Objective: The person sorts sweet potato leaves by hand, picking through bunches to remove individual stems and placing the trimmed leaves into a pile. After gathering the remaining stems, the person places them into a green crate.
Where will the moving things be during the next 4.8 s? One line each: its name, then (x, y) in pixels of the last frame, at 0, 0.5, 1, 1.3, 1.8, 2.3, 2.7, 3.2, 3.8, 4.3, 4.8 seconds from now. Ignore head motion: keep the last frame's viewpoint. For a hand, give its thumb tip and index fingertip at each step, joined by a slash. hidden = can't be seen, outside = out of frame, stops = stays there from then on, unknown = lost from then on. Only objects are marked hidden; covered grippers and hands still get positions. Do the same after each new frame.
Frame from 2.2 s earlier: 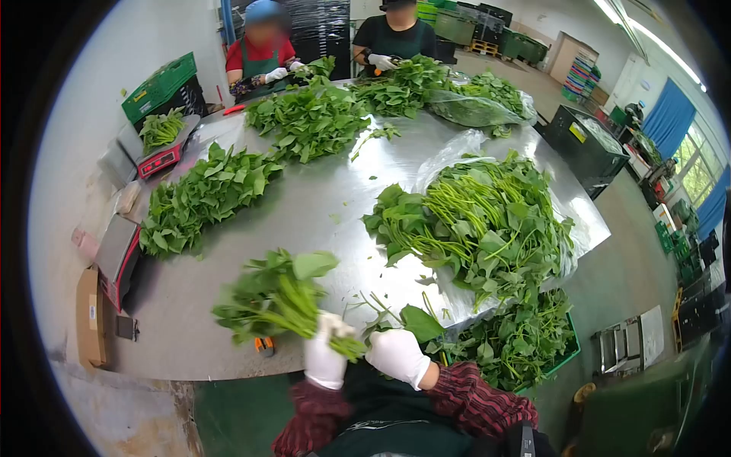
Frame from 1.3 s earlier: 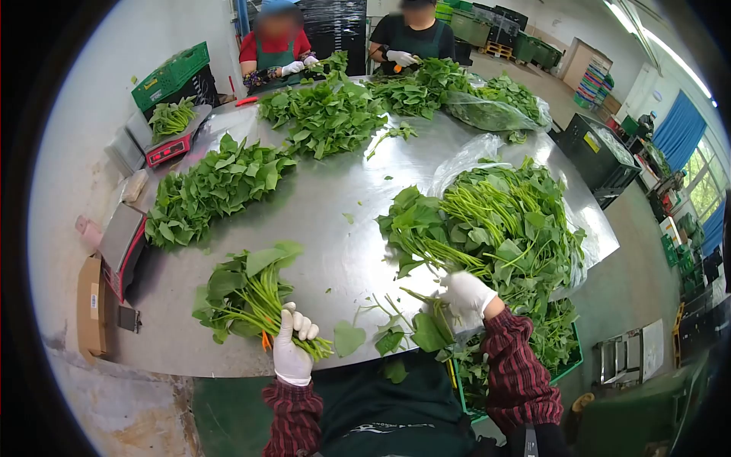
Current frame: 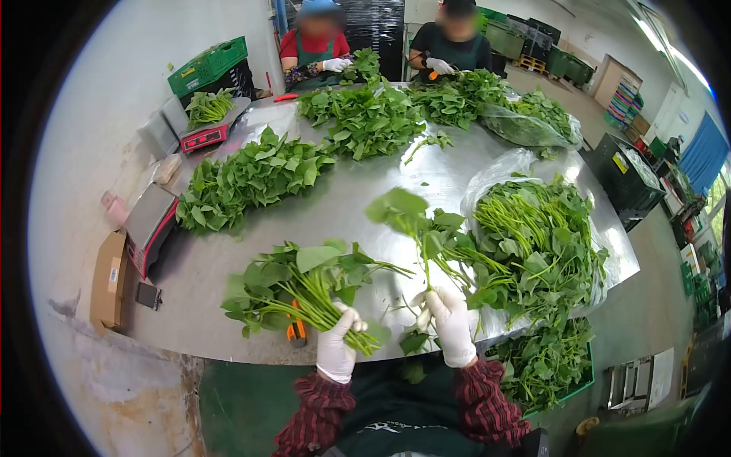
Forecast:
large bunch of sweet potato leaves: (299, 290) (333, 282) (326, 279) (350, 278) (350, 293) (274, 295) (251, 308) (337, 278) (378, 288) (353, 286) (307, 286)
leafy sweet potato stem: (411, 228) (381, 259) hidden hidden hidden hidden hidden hidden hidden hidden hidden
leafy sweet potato stem: (365, 265) (365, 265) (365, 265) (365, 265) (365, 265) (365, 265) (357, 253) (392, 256) hidden hidden hidden
left hand: (351, 313)/(343, 310) (392, 324)/(383, 315) (379, 312)/(375, 301) (407, 328)/(407, 315) (405, 334)/(402, 319) (312, 311)/(313, 306) (292, 312)/(294, 312) (400, 316)/(396, 307) (422, 341)/(425, 331) (373, 318)/(382, 324) (349, 317)/(356, 319)
right hand: (429, 293)/(419, 302) (392, 347)/(404, 358) (550, 301)/(545, 298) (484, 325)/(474, 325) (447, 341)/(448, 344) (431, 293)/(437, 290) (398, 280)/(401, 290) (428, 325)/(422, 334) (426, 336)/(422, 330) (567, 319)/(550, 331) (375, 343)/(413, 324)

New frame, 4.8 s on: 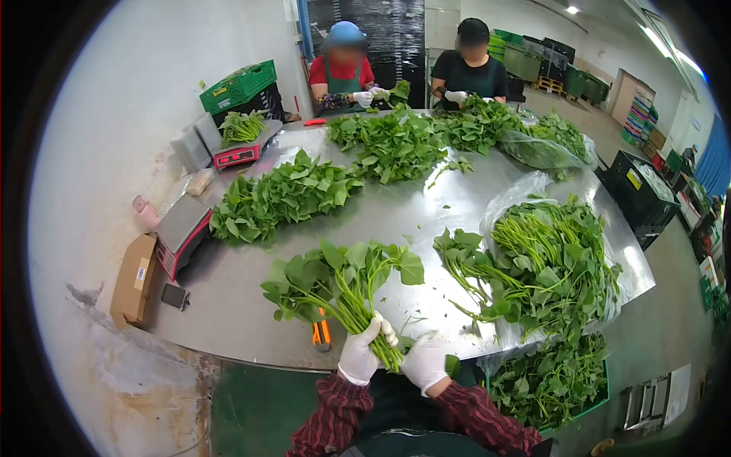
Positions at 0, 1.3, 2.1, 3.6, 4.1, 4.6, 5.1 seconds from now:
large bunch of sweet potato leaves: (337, 289) (354, 304) (386, 285) (309, 382) (442, 390) (498, 397) (520, 392)
orange utility knife: (321, 330) (321, 330) (321, 330) (330, 307) (476, 359) (547, 391) (547, 411)
left hand: (373, 318)/(379, 321) (337, 297)/(338, 286) (429, 323)/(430, 316) (310, 338)/(312, 345) (464, 353)/(463, 352) (527, 372)/(522, 370) (544, 365)/(537, 367)
right hand: (395, 351)/(431, 334) (509, 356)/(515, 361) (417, 349)/(428, 336) (341, 313)/(348, 309) (463, 355)/(470, 356) (539, 388)/(545, 387) (543, 410)/(543, 414)

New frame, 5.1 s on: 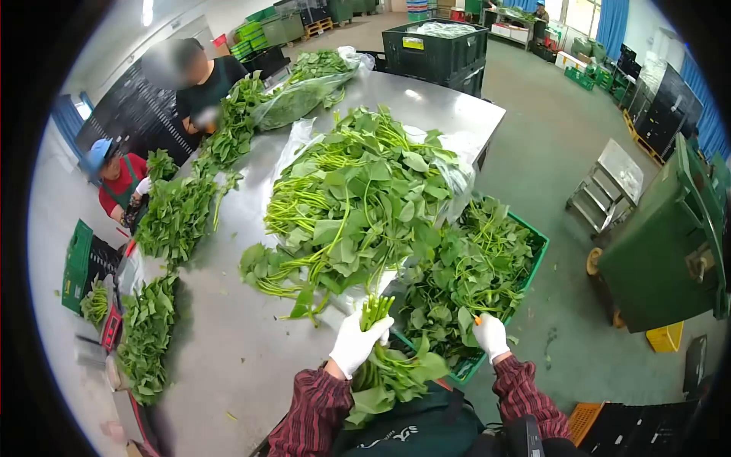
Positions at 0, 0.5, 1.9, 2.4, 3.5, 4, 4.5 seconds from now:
large bunch of sweet potato leaves: (386, 366) (297, 339) (214, 398) (197, 394) (205, 385) (217, 375) (228, 346)
orange utility knife: (477, 321) (477, 308) (269, 321) stops
left hand: (389, 320)/(386, 326) (238, 307)/(252, 310) (176, 403)/(183, 400) (163, 401)/(172, 398) (269, 389)/(259, 381) (264, 368)/(261, 345) (250, 418)/(239, 408)
right hand: (474, 321)/(479, 323) (461, 310)/(472, 309) (213, 394)/(214, 392) (235, 397)/(243, 392) (260, 389)/(270, 399) (271, 358)/(271, 370) (288, 334)/(279, 348)

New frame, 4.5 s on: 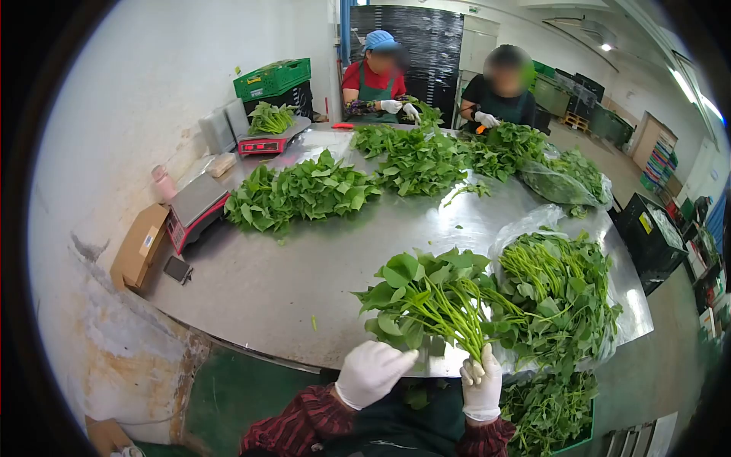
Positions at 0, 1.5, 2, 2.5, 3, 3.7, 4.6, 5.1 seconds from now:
large bunch of sweet potato leaves: (432, 303) (458, 317) (421, 402) (464, 398) (473, 384) (258, 178) (262, 202) (262, 202)
orange utility knife: (434, 308) (434, 308) (434, 308) (434, 308) (434, 308) (434, 308) (420, 289) (463, 335)
left hand: (405, 367)/(413, 355) (441, 299)/(439, 299) (415, 424)/(452, 396) (422, 448)/(463, 397) (434, 436)/(458, 377) (257, 174)/(252, 137) (295, 188)/(297, 181) (410, 333)/(412, 320)
right hand: (494, 345)/(475, 345) (481, 371)/(478, 364) (463, 416)/(459, 404) (484, 405)/(476, 400) (485, 369)/(483, 374) (469, 328)/(456, 340) (425, 309)/(438, 298) (462, 344)/(470, 344)

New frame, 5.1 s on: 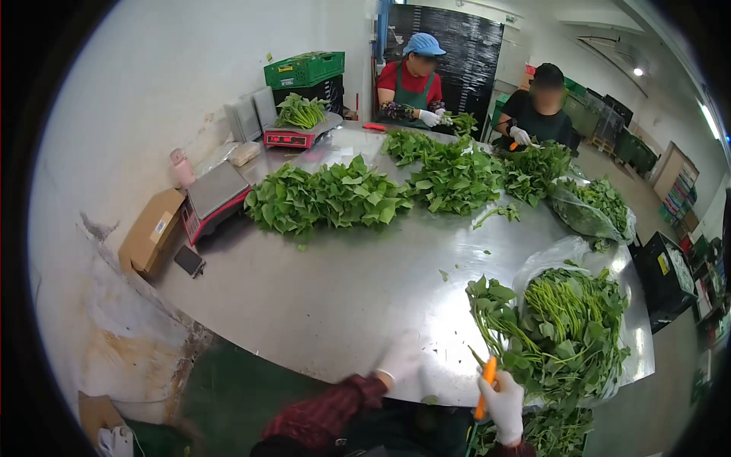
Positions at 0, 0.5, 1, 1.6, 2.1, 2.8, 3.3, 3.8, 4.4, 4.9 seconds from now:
orange utility knife: (488, 379) (467, 396) (367, 337) stops
small bunch of sweet potato stems: hidden hidden (499, 312) (494, 310) (447, 331) (409, 343) (476, 365) (440, 356) (408, 362) (423, 356)
left hand: (429, 361)/(433, 349) outside/(463, 455) (435, 419)/(443, 414) (388, 362)/(392, 351) (441, 368)/(448, 366) (433, 372)/(440, 374) (457, 397)/(457, 399) (437, 380)/(439, 382) (401, 383)/(404, 381) (411, 377)/(421, 379)
right hand: (482, 382)/(488, 382) (462, 395)/(472, 399) (477, 370)/(482, 375) (490, 339)/(491, 343) (446, 391)/(451, 395) (495, 404)/(492, 404) (470, 419)/(465, 413) (525, 420)/(524, 427) (426, 413)/(429, 410) (515, 438)/(518, 444)

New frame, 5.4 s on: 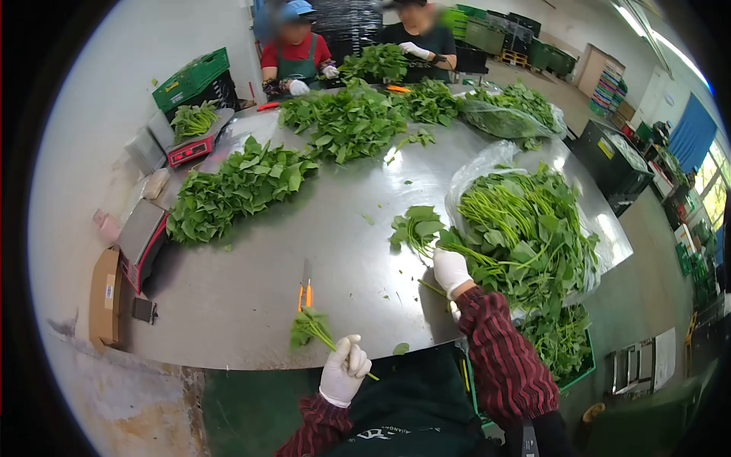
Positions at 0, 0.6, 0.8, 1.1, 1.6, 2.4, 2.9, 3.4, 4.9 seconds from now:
small bunch of sweet potato stems: (320, 335) (371, 284) (400, 304) (415, 291) (472, 343) (442, 269) (429, 300) (379, 314) (379, 292)
left hand: (342, 339)/(359, 337) (409, 308)/(414, 313) (428, 321)/(432, 321) (425, 307)/(430, 308) (481, 372)/(479, 373) (461, 312)/(466, 316) (458, 331)/(463, 337) (378, 317)/(392, 334) (402, 305)/(414, 304)
right hand: (434, 260)/(437, 261) (422, 330)/(431, 329) (476, 329)/(477, 334) (562, 335)/(558, 342) (494, 376)/(488, 372) (583, 356)/(577, 356) (475, 364)/(476, 351) (432, 357)/(443, 363) (417, 326)/(421, 328)

